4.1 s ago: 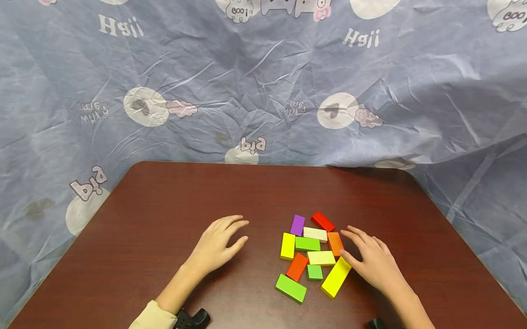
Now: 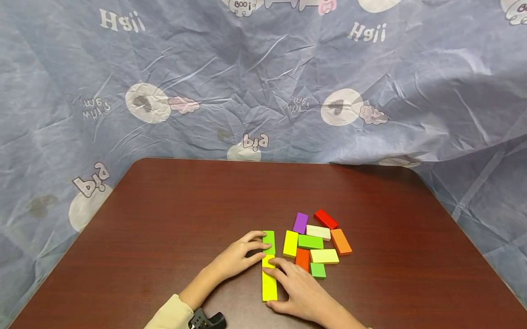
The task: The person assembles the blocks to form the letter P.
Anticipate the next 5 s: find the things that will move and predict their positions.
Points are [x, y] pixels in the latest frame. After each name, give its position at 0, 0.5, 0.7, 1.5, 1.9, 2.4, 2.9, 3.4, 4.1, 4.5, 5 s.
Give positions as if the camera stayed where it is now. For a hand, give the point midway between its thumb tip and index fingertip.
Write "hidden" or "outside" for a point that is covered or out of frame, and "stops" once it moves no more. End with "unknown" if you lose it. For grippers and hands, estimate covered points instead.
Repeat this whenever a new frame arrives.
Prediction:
short bright yellow block: [291, 244] [291, 244] [291, 241] [271, 219] stops
purple block: [301, 223] [301, 223] [301, 223] [301, 223] [301, 223] [301, 223] [294, 209] [287, 200] [268, 202] stops
left hand: [274, 251] [275, 248] [280, 263] unknown
right hand: [270, 287] [286, 263] [293, 252] [277, 228] [276, 230] [290, 212] [289, 217] [291, 211] [276, 212] [278, 213] [315, 215]

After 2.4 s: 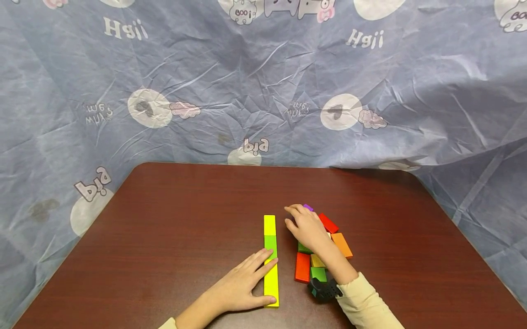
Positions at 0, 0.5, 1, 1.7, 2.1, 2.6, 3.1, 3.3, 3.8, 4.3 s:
purple block: [308, 207] [294, 211] [287, 203] [268, 205] stops
red block: [328, 224] [328, 224] [328, 224] [328, 224] [328, 224] [317, 222] [308, 215] [298, 217] [289, 212] [286, 191]
right hand: [291, 215] [289, 221] [291, 214] [276, 215] [278, 216] [315, 218] [309, 220] [304, 220] [294, 221] [290, 200]

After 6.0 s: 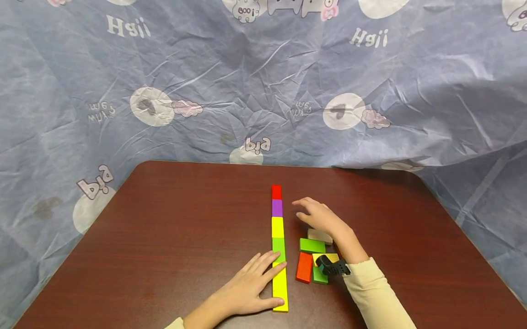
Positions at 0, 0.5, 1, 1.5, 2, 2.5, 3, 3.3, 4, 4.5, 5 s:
cream block: [319, 236] [314, 234] [299, 220] [293, 219] [299, 199] [292, 189] stops
green rectangular block: [312, 246] [312, 246] [312, 246] [312, 246] [312, 246] [312, 246] [312, 246] [312, 246] [311, 244] [309, 233] [313, 215]
right hand: [301, 211] [315, 231] [301, 218] [298, 222] [305, 206] [299, 196] [296, 197] [299, 196] [312, 240] [311, 233] [320, 217]

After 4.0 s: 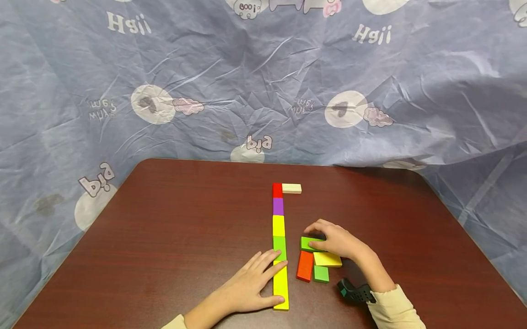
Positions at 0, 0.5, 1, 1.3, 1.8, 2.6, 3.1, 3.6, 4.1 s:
green rectangular block: [312, 244] [310, 233] [314, 214] [318, 199] [312, 188] [310, 189] stops
right hand: [313, 239] [312, 231] [322, 216] [325, 203] [317, 193] stops

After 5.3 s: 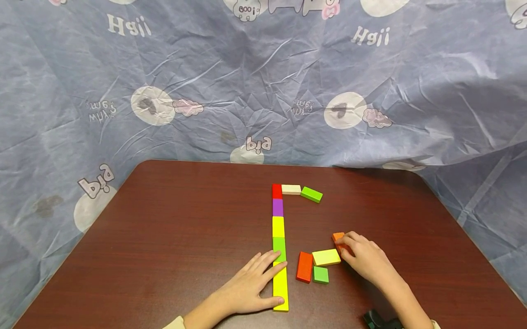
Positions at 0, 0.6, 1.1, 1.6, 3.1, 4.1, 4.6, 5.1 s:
orange block: [341, 242] [324, 223] [330, 217] [328, 210] stops
pale yellow block: [326, 258] [326, 258] [326, 258] [326, 258] [326, 258] [325, 242] [328, 238] [327, 231]
right hand: [345, 245] [331, 228] [336, 222] [338, 214] [331, 227] [330, 236] [334, 241] [333, 233]

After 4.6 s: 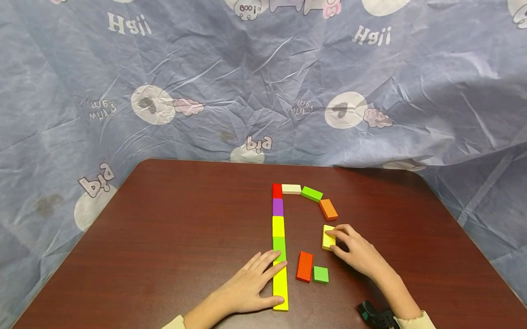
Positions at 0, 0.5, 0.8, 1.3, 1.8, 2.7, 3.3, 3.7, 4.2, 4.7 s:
red-orange block: [305, 267] [305, 267] [305, 267] [305, 267] [305, 267] [305, 265] [307, 252] [309, 243] [307, 238] [307, 237]
right hand: [334, 241] [334, 232] [332, 231] [332, 229] [331, 230] [314, 265] [312, 259] [312, 250] [309, 245] [314, 255]

